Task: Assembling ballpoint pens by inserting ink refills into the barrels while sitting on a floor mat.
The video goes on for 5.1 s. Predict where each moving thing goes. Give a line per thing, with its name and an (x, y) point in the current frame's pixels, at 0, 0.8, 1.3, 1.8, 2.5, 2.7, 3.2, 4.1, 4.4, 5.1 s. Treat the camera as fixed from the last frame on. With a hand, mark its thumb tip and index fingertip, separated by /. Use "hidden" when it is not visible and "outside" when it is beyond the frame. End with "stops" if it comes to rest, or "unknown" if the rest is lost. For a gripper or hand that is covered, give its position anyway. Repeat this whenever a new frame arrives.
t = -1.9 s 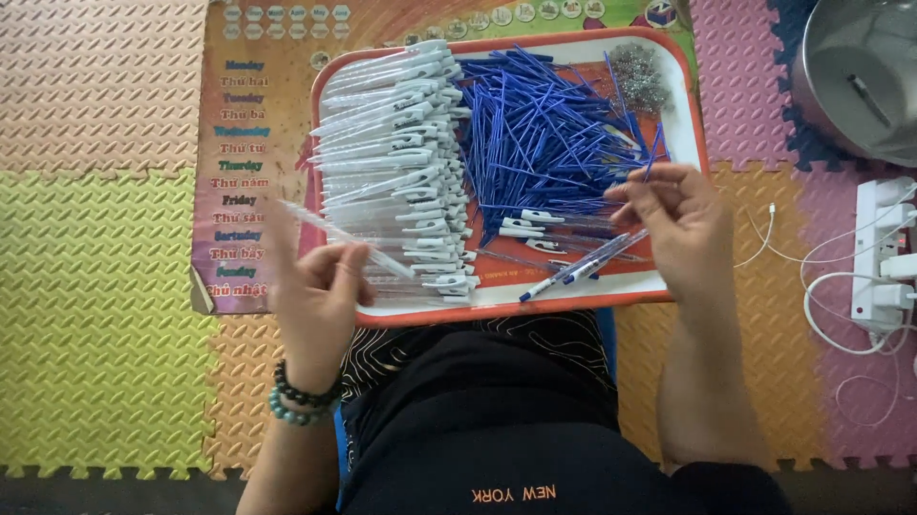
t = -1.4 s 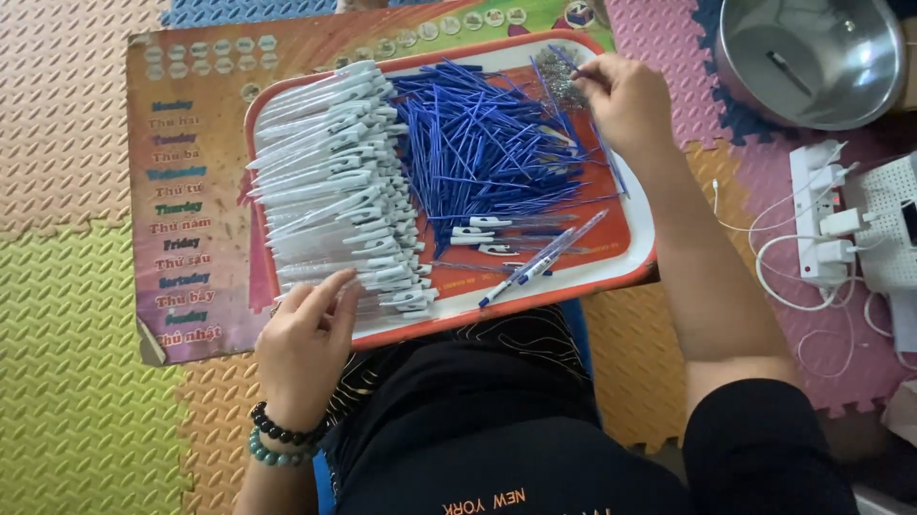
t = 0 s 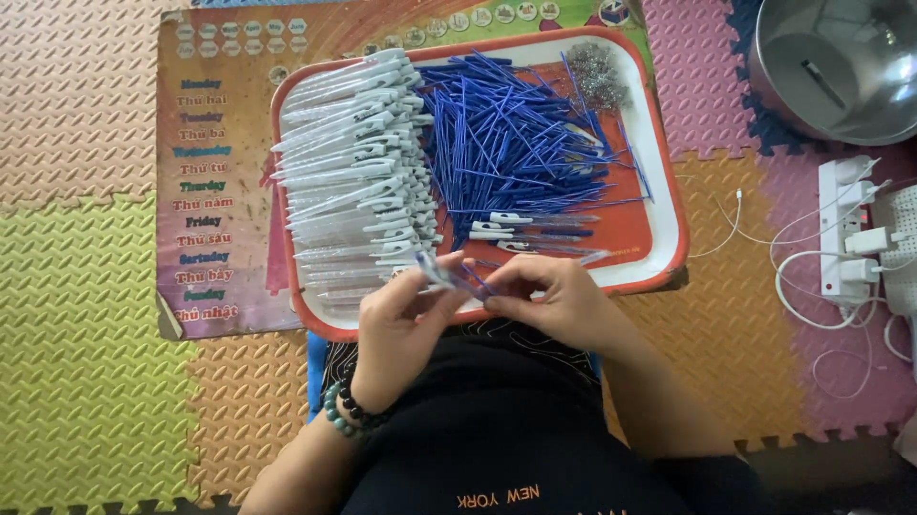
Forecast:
clear pen with white clip: (451, 278) (466, 297) (466, 300) (466, 296) (472, 308) (475, 309) (480, 326) (431, 336) (443, 344) (357, 292)
clear pen with white clip: (513, 279) (496, 294) (516, 288) (522, 288) (544, 278) stops
blue ink refill: (494, 267) (531, 257) (532, 272) (533, 284) hidden hidden hidden hidden hidden hidden
blue ink refill: hidden hidden hidden hidden hidden hidden hidden (475, 263) (485, 248) (661, 127)
blue pen plunger: hidden hidden hidden hidden (468, 231) (475, 235) (509, 202) hidden hidden hidden
left hand: (464, 294)/(456, 255) (470, 295)/(459, 242) (471, 301)/(457, 246) (471, 301)/(453, 243) (470, 311)/(463, 252) (476, 310)/(465, 251) (484, 323)/(481, 262) (436, 292)/(452, 287) (444, 303)/(459, 292) (371, 297)/(379, 281)
right hand: (487, 310)/(485, 293) (478, 277)/(492, 265) (467, 285)/(487, 274) (461, 283)/(480, 280) (499, 192)/(549, 103) (488, 217)/(485, 223) (521, 171)/(510, 174) (492, 247)/(476, 235) (491, 249)/(470, 248) (671, 121)/(660, 118)

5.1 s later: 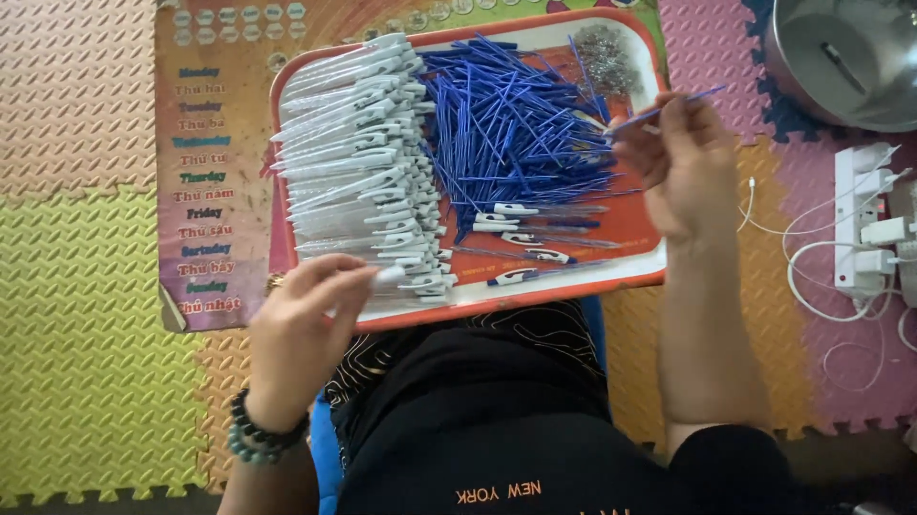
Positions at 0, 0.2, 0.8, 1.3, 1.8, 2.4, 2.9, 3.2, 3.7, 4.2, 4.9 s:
clear pen with white clip: (351, 283) (404, 296) (405, 306) (405, 306) hidden hidden hidden hidden hidden hidden hidden
clear pen with white clip: (565, 259) (565, 259) (565, 259) (565, 259) (558, 254) (479, 315) (475, 298) (473, 293) (473, 294) (475, 295) (484, 311)
blue ink refill: (663, 110) (709, 84) (657, 44) (571, 200) (508, 249) (520, 283) (529, 254) (539, 276) (538, 290) (539, 322) hidden
blue pen plunger: hidden hidden hidden hidden hidden hidden (468, 229) (462, 225) (461, 222) (460, 217) (486, 241)
left hand: (366, 289)/(374, 272) (381, 303)/(398, 293) (389, 309)/(401, 302) (404, 309)/(411, 296) (465, 290)/(483, 282) (485, 308)/(489, 255) (474, 296)/(470, 250) (474, 293)/(463, 246) (474, 292)/(461, 246) (473, 289)/(460, 245) (484, 311)/(481, 263)
right hand: (674, 104)/(663, 100) (714, 79)/(712, 73) (664, 27)/(668, 29) (574, 212)/(556, 207) (560, 247)/(558, 227) (524, 277)/(502, 257) (498, 272)/(501, 255) (486, 280)/(501, 269) (477, 280)/(497, 275) (485, 284)/(483, 282) (481, 235)/(485, 241)

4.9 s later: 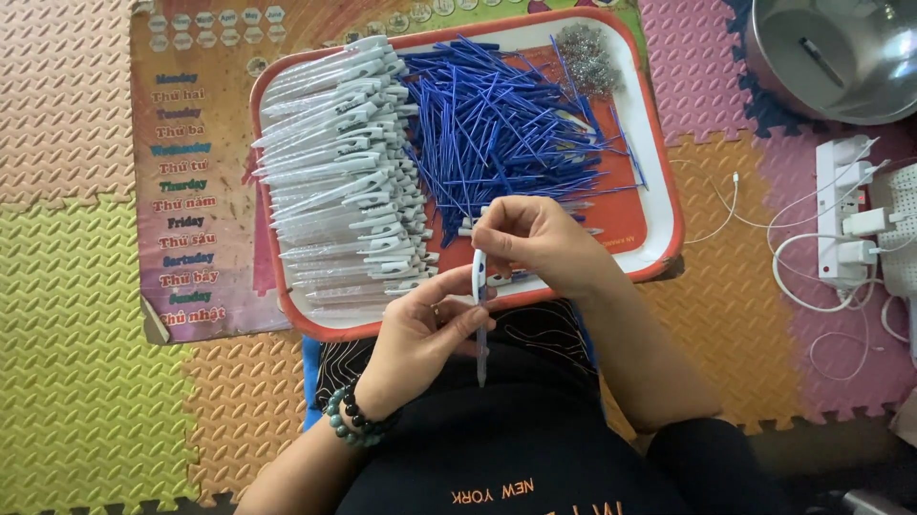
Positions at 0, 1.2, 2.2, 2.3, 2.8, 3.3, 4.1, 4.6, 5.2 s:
clear pen with white clip: (532, 275) (532, 275) (532, 275) (532, 275) (532, 275) (532, 275) (532, 275) (532, 275) (528, 251)
clear pen with white clip: (480, 313) (458, 323) (409, 362) (365, 315) (390, 309) (396, 309) hidden hidden hidden
blue ink refill: hidden hidden (515, 213) (556, 192) (679, 63) (663, 35) (675, 31) (516, 219) (521, 244)
left hand: (480, 313)/(476, 265) (449, 289)/(462, 271) (414, 322)/(421, 255) (369, 305)/(339, 226) (382, 316)/(399, 300) (387, 309)/(394, 299) (383, 311)/(395, 301) (457, 298)/(464, 277) (455, 271)/(440, 211)
right hand: (475, 237)/(480, 243) (488, 234)/(450, 244) (532, 205)/(517, 201) (574, 181)/(560, 177) (677, 62)/(693, 49) (647, 42)/(664, 30) (662, 31)/(666, 28) (540, 227)/(510, 219) (516, 262)/(519, 249)

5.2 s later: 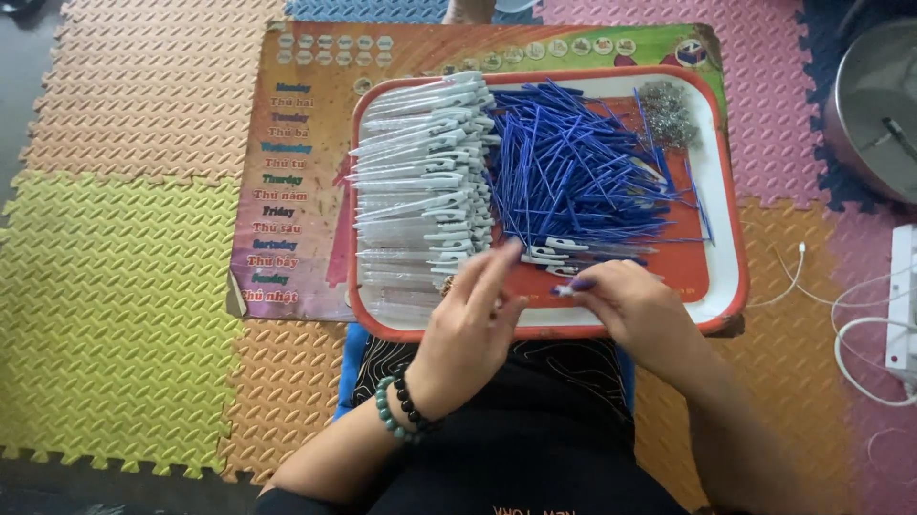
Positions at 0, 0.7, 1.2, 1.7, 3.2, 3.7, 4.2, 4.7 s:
clear pen with white clip: (587, 290) (535, 325) (533, 324) (533, 322) (527, 328) (532, 334) (529, 353) (522, 353)
blue ink refill: (580, 283) (646, 260) (595, 304) (603, 319) hidden hidden hidden hidden
blue pen plunger: hidden hidden hidden (527, 258) (528, 255) (543, 267) (559, 235) hidden
left hand: (521, 296)/(519, 239) (532, 312)/(532, 266) (537, 327)/(528, 266) (534, 328)/(523, 265) (525, 326)/(522, 268) (529, 340)/(533, 279) (528, 351)/(534, 295) (520, 332)/(534, 295)
right hand: (573, 299)/(577, 288) (662, 255)/(615, 264) (549, 317)/(559, 306) (540, 314)/(559, 310) (558, 215)/(598, 160) (543, 252)/(537, 260) (579, 203)/(561, 205) (566, 260)/(540, 245)

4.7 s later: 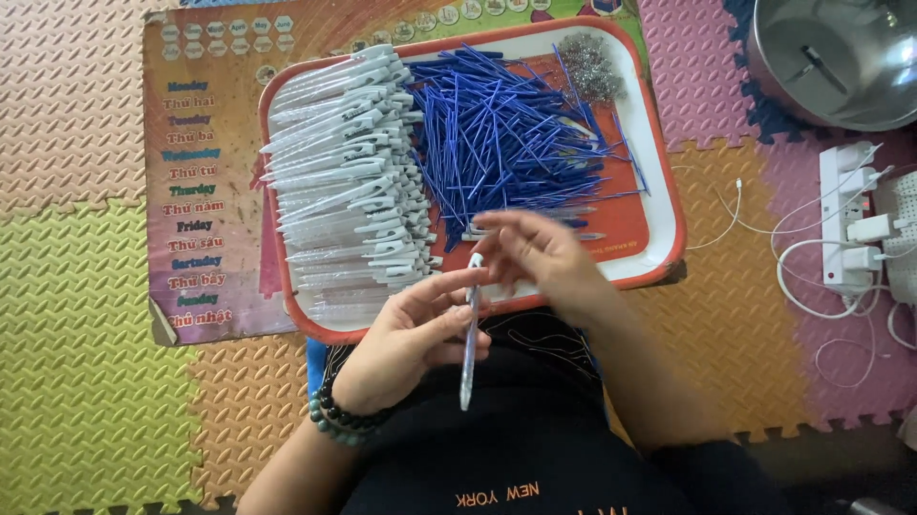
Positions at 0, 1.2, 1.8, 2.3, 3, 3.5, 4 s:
clear pen with white clip: (470, 332) (436, 329) (408, 292) (356, 307) (394, 314) hidden hidden
blue ink refill: hidden (499, 244) (501, 241) (549, 220) (645, 56) (609, 110) (558, 240)
left hand: (465, 310)/(478, 269) (436, 299)/(468, 278) (405, 273)/(456, 257) (346, 297)/(329, 215) (380, 315)/(397, 289) (406, 317)/(402, 280) (408, 315)/(402, 303)
right hand: (504, 227)/(478, 215) (509, 227)/(498, 241) (521, 223)/(502, 232) (567, 199)/(546, 213) (653, 36)/(629, 54) (612, 129)/(586, 122) (556, 254)/(557, 234)

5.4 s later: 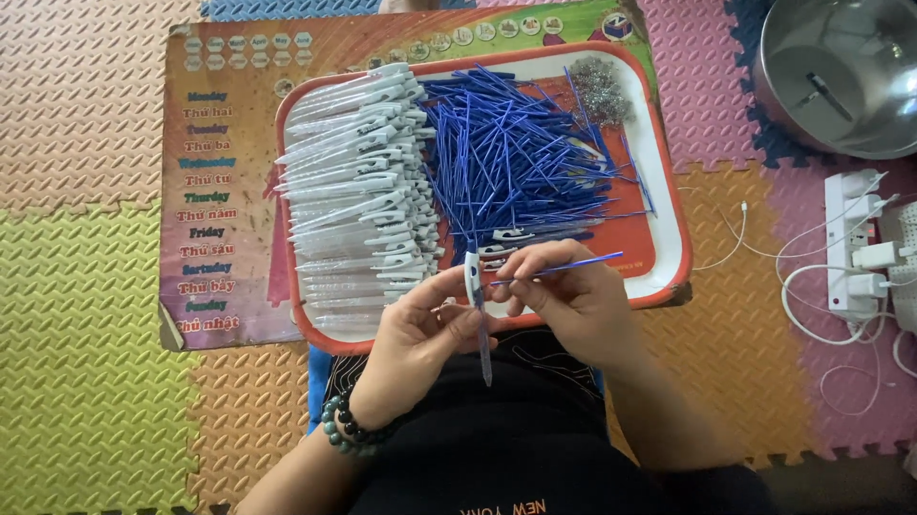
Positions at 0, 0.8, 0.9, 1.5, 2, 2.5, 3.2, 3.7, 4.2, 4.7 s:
clear pen with white clip: (479, 316) (481, 314) (480, 311) (478, 306) (482, 316) (489, 329) (473, 345) (456, 338) (445, 352) (443, 361)
blue ink refill: (559, 267) (553, 326) (551, 324) (545, 338) (572, 275) (558, 226) (562, 165) (520, 245) (542, 230) (550, 229)
blue pen plunger: (471, 245) (472, 244) (470, 244) (467, 254) (475, 240) (502, 256) hidden hidden hidden hidden
left hand: (478, 314)/(475, 261) (479, 316)/(474, 265) (479, 320)/(472, 269) (483, 321)/(471, 266) (479, 313)/(474, 263) (485, 328)/(489, 280) (474, 337)/(480, 279) (453, 309)/(461, 282) (441, 321)/(459, 295) (442, 327)/(460, 309)
right hand: (515, 281)/(522, 272) (487, 312)/(509, 305) (484, 314)/(506, 310) (483, 307)/(499, 312) (520, 274)/(533, 259) (502, 239)/(502, 250) (502, 166)/(522, 171) (479, 253)/(460, 275) (513, 222)/(486, 248) (513, 230)/(500, 241)

